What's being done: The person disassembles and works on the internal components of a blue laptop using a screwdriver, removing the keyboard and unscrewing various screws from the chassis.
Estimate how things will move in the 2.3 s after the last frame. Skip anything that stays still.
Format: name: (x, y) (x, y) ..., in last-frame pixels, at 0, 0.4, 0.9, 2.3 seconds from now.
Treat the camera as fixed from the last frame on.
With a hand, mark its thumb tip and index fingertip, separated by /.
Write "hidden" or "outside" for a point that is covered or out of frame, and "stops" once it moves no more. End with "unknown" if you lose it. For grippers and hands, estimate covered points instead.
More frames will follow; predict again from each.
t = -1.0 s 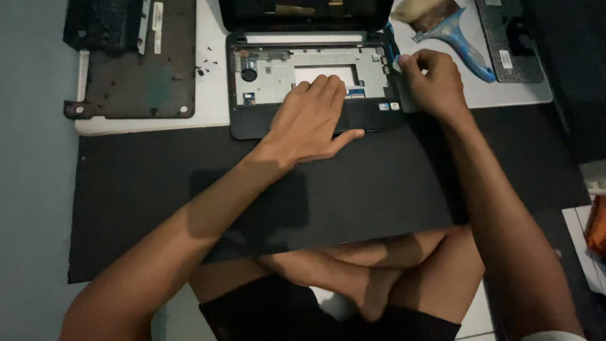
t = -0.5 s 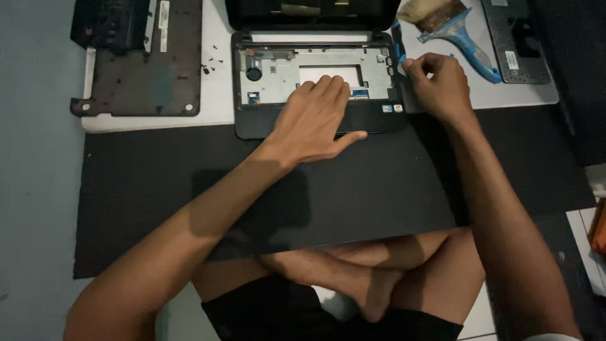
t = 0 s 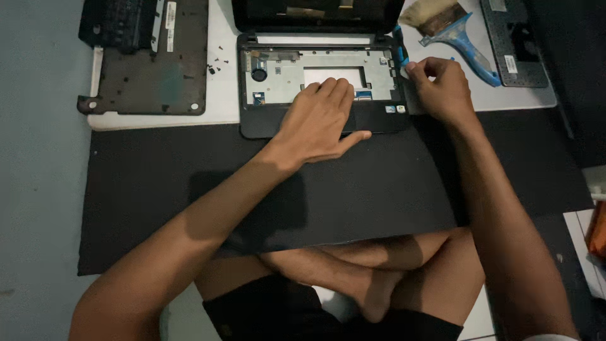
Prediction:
small pale blue plastic pry pick: (405, 72) (406, 83) (410, 105) hidden
left hand: (372, 133)/(346, 87) (373, 133)/(343, 91) (372, 133)/(345, 89) (376, 61)/(369, 50)
right hand: (409, 62)/(410, 80) (409, 75)/(422, 98) (416, 95)/(416, 114) (412, 80)/(413, 99)

